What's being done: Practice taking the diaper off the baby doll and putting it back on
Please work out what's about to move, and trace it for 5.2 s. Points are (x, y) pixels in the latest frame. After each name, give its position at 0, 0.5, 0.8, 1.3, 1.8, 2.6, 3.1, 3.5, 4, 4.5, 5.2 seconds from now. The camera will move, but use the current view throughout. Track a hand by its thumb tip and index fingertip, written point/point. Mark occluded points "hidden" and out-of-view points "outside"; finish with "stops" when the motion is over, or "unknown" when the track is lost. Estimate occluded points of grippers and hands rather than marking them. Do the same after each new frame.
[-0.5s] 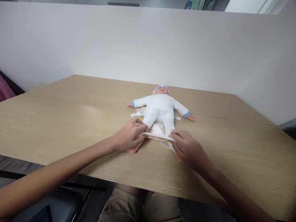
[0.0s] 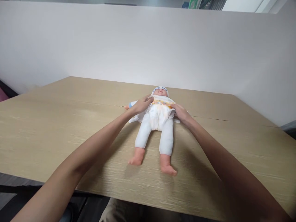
white disposable diaper: (160, 116) (158, 124) (158, 124) (157, 127) stops
left hand: (154, 97)/(154, 100) (150, 107)/(148, 113) (154, 103)/(153, 100) (177, 125)/(173, 116) (175, 128)/(172, 116) (166, 117)/(169, 109) (136, 125)/(131, 124) (135, 116)/(127, 122) (149, 106)/(149, 112) (148, 111)/(146, 115) (152, 154)/(147, 154)

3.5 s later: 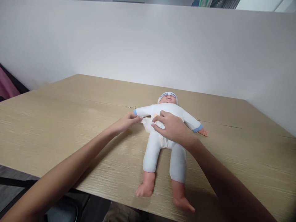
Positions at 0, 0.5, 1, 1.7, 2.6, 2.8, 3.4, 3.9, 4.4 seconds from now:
left hand: (144, 118)/(136, 124) (160, 109)/(158, 115) (158, 114)/(154, 118) (163, 161)/(157, 160) (162, 143)/(159, 142) (162, 142)/(159, 143) (160, 139)/(150, 131) (162, 138)/(159, 137) (161, 135)/(160, 135)
right hand: (154, 123)/(154, 122) (158, 116)/(156, 107) (163, 115)/(159, 108) (174, 159)/(172, 161) (168, 150)/(167, 145) (167, 150)/(168, 146) (176, 142)/(182, 139) (172, 143)/(173, 144) (173, 141)/(173, 143)

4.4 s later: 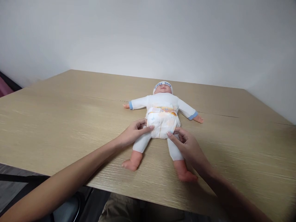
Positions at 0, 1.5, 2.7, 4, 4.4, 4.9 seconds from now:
baby doll in white outfit: (162, 112) (162, 112) (173, 134) outside outside outside
white disposable diaper: (162, 123) (162, 123) (178, 143) outside outside outside
left hand: (155, 126)/(155, 127) (146, 126)/(146, 122) (145, 119)/(138, 114) outside outside outside
right hand: (167, 132)/(168, 135) (179, 138)/(179, 132) (181, 119)/(179, 114) outside outside outside

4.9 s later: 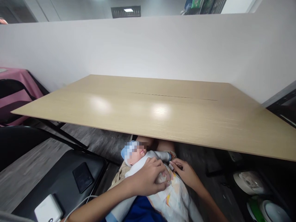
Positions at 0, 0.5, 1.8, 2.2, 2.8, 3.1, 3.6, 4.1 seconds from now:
baby doll in white outfit: (160, 185) (157, 185) (154, 181) (145, 180) (148, 191) stops
white disposable diaper: (171, 197) (168, 201) hidden hidden hidden (167, 160) (168, 161) (169, 162)
left hand: (169, 186)/(168, 179) (153, 221)/(154, 214) (184, 203)/(181, 178) (163, 197)/(168, 178) (171, 219)/(175, 200) (170, 220)/(175, 201) (171, 219)/(174, 198) (172, 219)/(173, 197)
right hand: (170, 161)/(171, 168) (165, 176)/(160, 172) unknown

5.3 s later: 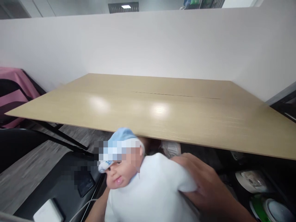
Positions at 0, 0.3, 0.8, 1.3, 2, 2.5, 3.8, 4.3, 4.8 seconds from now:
baby doll in white outfit: (157, 204) (178, 171) (172, 153) (166, 120) (165, 100) (165, 99) (164, 94) stops
white disposable diaper: (171, 149) (171, 149) (171, 149) (171, 149) (171, 149) (171, 149) (171, 149) (182, 172) (191, 169)
right hand: (174, 178)/(169, 166) (198, 145)/(195, 140) (201, 142)/(199, 132) (186, 111)/(186, 111) (178, 94)/(182, 96) (182, 96)/(182, 93) (187, 163)/(186, 163) (177, 161)/(177, 162) unknown

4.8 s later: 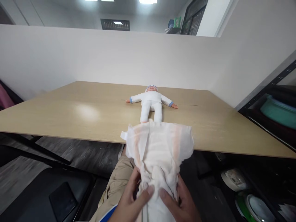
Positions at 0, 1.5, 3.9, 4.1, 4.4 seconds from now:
white disposable diaper: (158, 163) (149, 143) (148, 111) stops
left hand: (153, 192)/(149, 165) (138, 122)/(146, 117) (155, 106)/(158, 99) unknown

